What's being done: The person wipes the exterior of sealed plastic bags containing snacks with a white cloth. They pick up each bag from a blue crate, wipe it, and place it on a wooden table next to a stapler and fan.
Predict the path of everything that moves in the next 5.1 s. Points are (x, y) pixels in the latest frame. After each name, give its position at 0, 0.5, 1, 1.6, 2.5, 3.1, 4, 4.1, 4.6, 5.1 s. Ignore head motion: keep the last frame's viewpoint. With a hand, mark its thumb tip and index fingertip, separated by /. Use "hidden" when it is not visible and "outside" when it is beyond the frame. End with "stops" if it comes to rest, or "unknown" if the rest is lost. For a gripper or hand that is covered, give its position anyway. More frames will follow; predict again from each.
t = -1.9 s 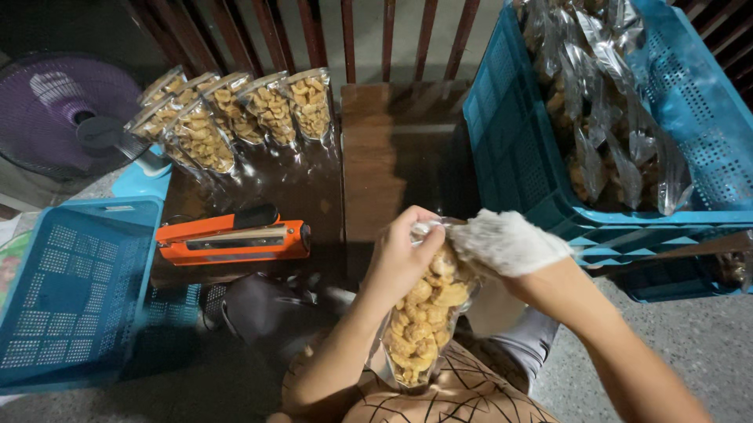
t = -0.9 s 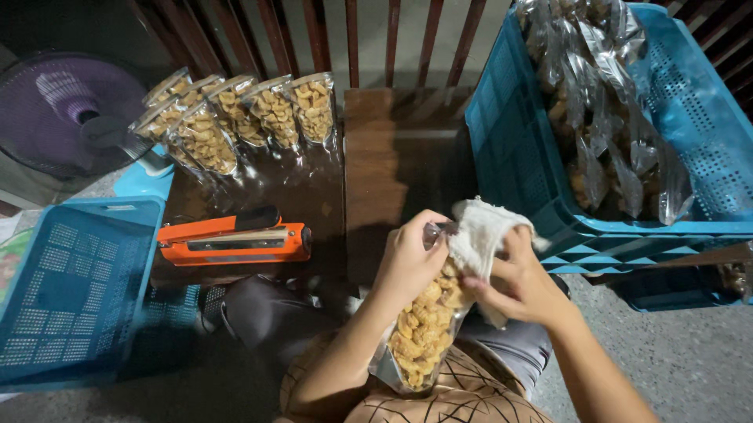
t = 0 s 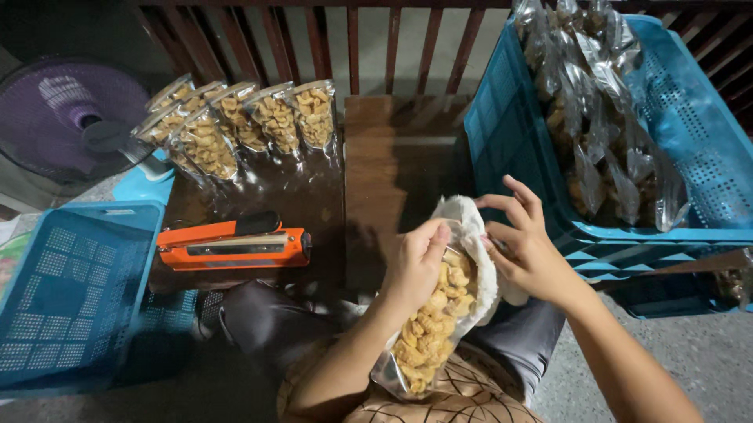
white cloth: (473, 249) (476, 258) (477, 246) (462, 273) (471, 285) (483, 231) (448, 201) (447, 193) (436, 235) (439, 251)
clear bag of golden snacks: (431, 311) (426, 292) (424, 280) (412, 287) (415, 279) (445, 230) (409, 184) (420, 183) (393, 173) (402, 184)
left hand: (448, 226)/(455, 226) (441, 207)/(446, 207) (426, 209)/(429, 202) (436, 206)/(448, 201) (422, 201)/(421, 206) (435, 163)/(418, 149) (403, 212)/(434, 198) (416, 215)/(437, 202) (381, 183)/(391, 168) (373, 175)/(391, 169)
right hand: (481, 245)/(474, 234) (477, 239)/(487, 231) (499, 231)/(496, 218) (453, 223)/(457, 206) (476, 243)/(475, 226) (471, 237)/(446, 231) (425, 214)/(444, 179) (432, 207)/(455, 174) (421, 253)/(450, 216) (413, 286)/(422, 251)

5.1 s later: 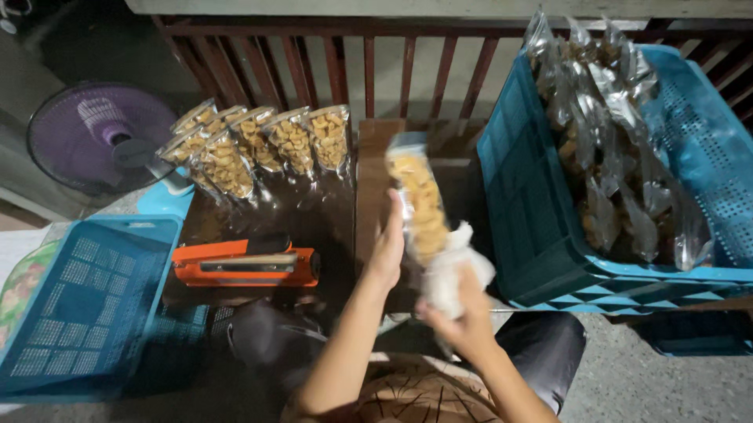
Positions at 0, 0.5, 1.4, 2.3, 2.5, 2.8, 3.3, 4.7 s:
white cloth: (454, 276) (444, 251) (374, 252) (316, 225) (324, 203) (397, 159) (623, 266) outside
clear bag of golden snacks: (419, 206) (428, 204) (305, 166) (258, 160) stops
left hand: (389, 197)/(408, 190) (406, 229)/(435, 209) (293, 152)/(288, 141) (251, 167)/(234, 177) (298, 170)/(298, 168) (388, 127)/(392, 117) (594, 148)/(594, 141) (510, 158)/(514, 126)
right hand: (426, 310)/(437, 275) (434, 215)/(456, 183) (350, 202)/(355, 185) (290, 197)/(280, 187) (328, 177)/(317, 161) (424, 166)/(422, 147) (639, 224)/(634, 197) outside

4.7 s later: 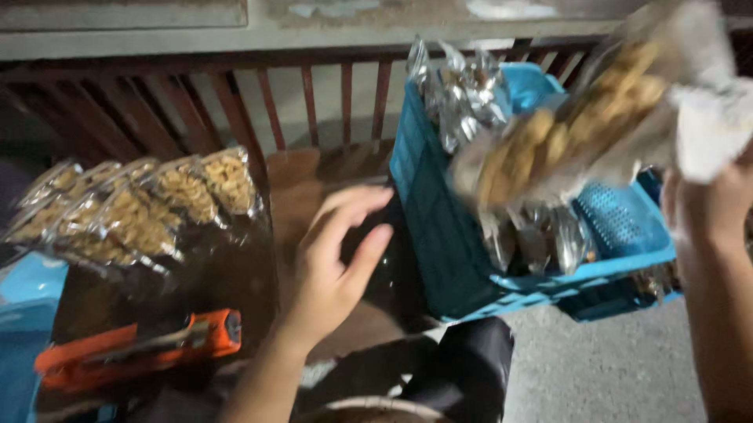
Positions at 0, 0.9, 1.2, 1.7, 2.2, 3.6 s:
white cloth: (712, 129) (439, 351) (451, 346) (411, 366) (392, 389) (471, 358)
clear bag of golden snacks: (576, 123) (348, 416) (349, 420) outside outside (355, 422)
left hand: (380, 236)/(378, 202) (354, 328)/(356, 323) (362, 324)/(359, 325) (372, 333)/(365, 335) (363, 338)/(359, 329) (367, 333)/(359, 324)
right hand: (677, 131)/(701, 113) (436, 357)/(443, 308) (435, 385)/(445, 325) (395, 385)/(407, 319) (411, 385)/(394, 344) (447, 334)/(442, 298)

